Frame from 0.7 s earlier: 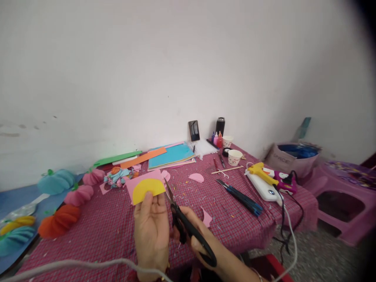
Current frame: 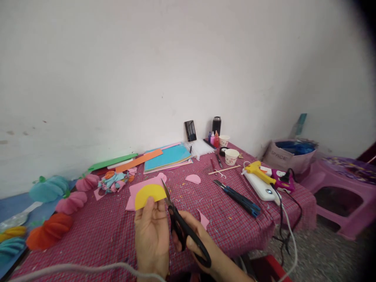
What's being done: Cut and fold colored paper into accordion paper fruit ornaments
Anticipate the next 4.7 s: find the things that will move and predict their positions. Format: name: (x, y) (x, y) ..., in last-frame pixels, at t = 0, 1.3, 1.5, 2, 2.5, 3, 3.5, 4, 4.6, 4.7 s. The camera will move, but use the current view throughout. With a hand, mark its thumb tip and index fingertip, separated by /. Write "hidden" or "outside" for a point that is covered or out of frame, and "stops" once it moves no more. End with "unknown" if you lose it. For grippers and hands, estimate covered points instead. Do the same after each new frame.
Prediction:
yellow semicircle paper template: (150, 195) (154, 194) (155, 195) (156, 194) (153, 197) (163, 204) (164, 201) stops
black-handled scissors: (179, 219) (179, 221) (180, 221) (180, 221) (182, 225) (188, 226) (188, 228) (189, 225) stops
folded pink paper piece: (145, 186) (150, 184) (151, 185) (152, 184) (151, 188) (161, 194) (164, 192) stops
left hand: (151, 198)/(147, 195) (156, 199)/(153, 194) (158, 199)/(153, 194) (158, 198)/(153, 194) (157, 197)/(151, 198) (168, 206)/(162, 205) (170, 207)/(163, 204) (171, 203)/(166, 203) (169, 201)/(166, 201) (168, 201)/(165, 202)
right hand: (191, 246)/(171, 221) (179, 244)/(173, 216) (179, 244)/(174, 215) (180, 243)/(172, 216) (182, 247)/(175, 219) (188, 247)/(180, 217) (185, 248)/(181, 219) (192, 244)/(182, 218) stops

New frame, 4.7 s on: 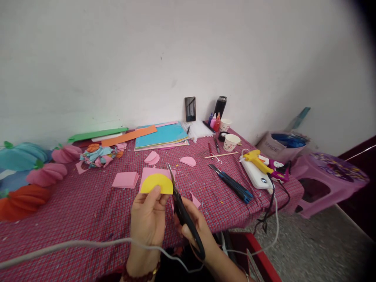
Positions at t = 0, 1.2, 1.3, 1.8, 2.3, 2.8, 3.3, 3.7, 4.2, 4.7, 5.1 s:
yellow semicircle paper template: (157, 183) (157, 184) (157, 183) (155, 183) (148, 184) (144, 185) (152, 190) (156, 193) stops
folded pink paper piece: (156, 173) (159, 173) (159, 173) (157, 172) (149, 172) (147, 172) (153, 176) (156, 179) (157, 177) stops
left hand: (160, 184)/(157, 185) (162, 186)/(155, 183) (163, 188)/(155, 183) (159, 186)/(153, 184) (152, 184)/(148, 181) (150, 185)/(147, 181) (156, 190)/(155, 183) (160, 195)/(158, 189) (161, 192)/(158, 188) stops
right hand: (183, 229)/(174, 200) (185, 230)/(178, 202) (183, 231)/(179, 202) (184, 231)/(179, 201) (181, 232)/(174, 204) (187, 230)/(175, 209) (188, 228)/(173, 209) (190, 229)/(173, 205) (184, 230)/(173, 207) stops

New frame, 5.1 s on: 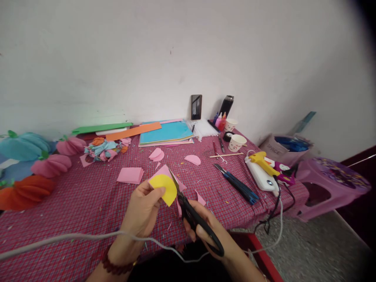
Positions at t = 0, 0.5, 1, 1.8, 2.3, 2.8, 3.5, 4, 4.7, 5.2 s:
yellow semicircle paper template: (165, 187) (166, 189) (167, 189) (165, 191) (161, 192) (152, 193) (166, 203) (167, 201) (168, 201) (168, 198)
folded pink paper piece: (164, 172) (165, 173) (167, 173) (167, 175) (166, 175) (159, 178) (174, 191) (174, 187) (176, 186) (175, 183)
left hand: (170, 188)/(165, 183) (171, 190)/(167, 184) (172, 189)/(169, 183) (169, 191)/(166, 185) (164, 194)/(162, 187) (153, 194)/(158, 191) (168, 207)/(173, 202) (168, 204)/(173, 199) (170, 204)/(174, 197) (170, 201)/(174, 195)
right hand: (199, 231)/(180, 206) (200, 231)/(181, 205) (201, 230)/(181, 209) (198, 234)/(184, 212) (199, 237)/(183, 214) (194, 230)/(182, 212) (203, 226)/(181, 207) (205, 225)/(182, 211) stops

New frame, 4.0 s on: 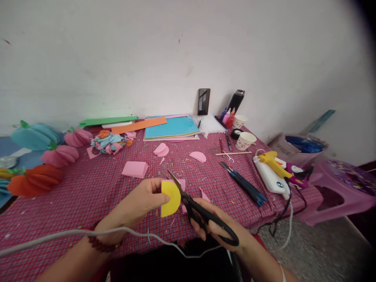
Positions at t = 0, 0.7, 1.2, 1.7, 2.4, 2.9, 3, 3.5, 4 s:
black-handled scissors: (196, 209) (196, 209) (196, 207) (196, 206) (196, 206) (197, 207) (198, 206) (205, 206) (210, 208)
left hand: (173, 201)/(178, 196) (174, 201)/(179, 194) (175, 198)/(179, 192) (176, 196)/(180, 188) (176, 198)/(179, 191) (175, 199)/(179, 192) (175, 200)/(180, 193) (176, 202)/(180, 194) (170, 208)/(175, 200)
right hand: (211, 226)/(186, 209) (210, 227)/(187, 209) (212, 226)/(188, 211) (211, 225)/(187, 207) (208, 224)/(188, 209) (206, 225)/(188, 206) (206, 224)/(189, 204) (209, 225)/(193, 208) (217, 229)/(198, 206)

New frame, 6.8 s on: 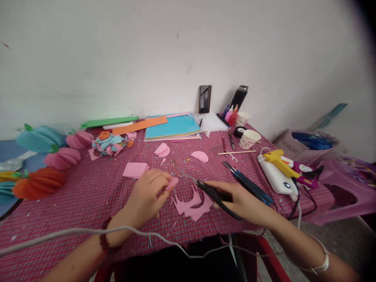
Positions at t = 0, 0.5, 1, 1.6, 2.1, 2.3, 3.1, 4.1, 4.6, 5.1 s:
yellow semicircle paper template: (176, 207) (174, 196) (173, 186) (169, 180) (170, 183) (167, 178) (187, 159) (181, 170) stops
black-handled scissors: (211, 193) (201, 186) (204, 184) stops
folded pink paper piece: (172, 183) (155, 190) (169, 197) (168, 187) (167, 182) (161, 181) (159, 147) (159, 147) hidden hidden
left hand: (166, 191)/(168, 194) (145, 196)/(153, 199) (177, 185)/(173, 180) (168, 181)/(168, 175) (171, 182)/(169, 179) (166, 180)/(162, 166) (161, 140)/(160, 136) (149, 158)/(152, 149) (167, 154)/(169, 139) (164, 144)/(163, 140)
right hand: (212, 205)/(201, 186) (211, 192)/(200, 181) (180, 185)/(181, 183) (173, 177)/(171, 181) (172, 180)/(171, 184) (169, 177)/(168, 181) (188, 156)/(189, 161) (181, 166)/(185, 170) (181, 169)/(184, 172) (181, 172)/(184, 174)

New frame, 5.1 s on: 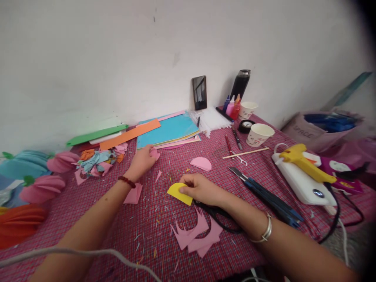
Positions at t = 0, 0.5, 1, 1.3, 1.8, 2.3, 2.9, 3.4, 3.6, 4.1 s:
yellow semicircle paper template: (180, 193) (185, 186) (183, 190) (170, 204) (161, 216) stops
stack of pink paper semicircles: (154, 154) (142, 154) (100, 178) (115, 193) (134, 214) (152, 202) (130, 196) (129, 196) (137, 195) (142, 196)
pink paper semicircle: (201, 163) (201, 163) (201, 163) (201, 163) (201, 163) (201, 163) (198, 162) (199, 165) (165, 180) (142, 191)
left hand: (158, 155)/(157, 150) (139, 150)/(150, 149) (104, 178)/(108, 172) (116, 192)/(124, 196) (148, 237)/(155, 213) (159, 221)/(157, 217) (128, 184)/(140, 190) (131, 184)/(135, 192) (125, 182)/(142, 187) (152, 208)/(151, 192)
right hand: (180, 191)/(183, 193) (185, 183)/(184, 183) (182, 186)/(181, 182) (169, 200)/(166, 199) (128, 231)/(116, 203) (160, 204)/(137, 200) (203, 167)/(195, 157) (195, 167)/(200, 165) (163, 171)/(169, 179) (146, 190)/(147, 197)

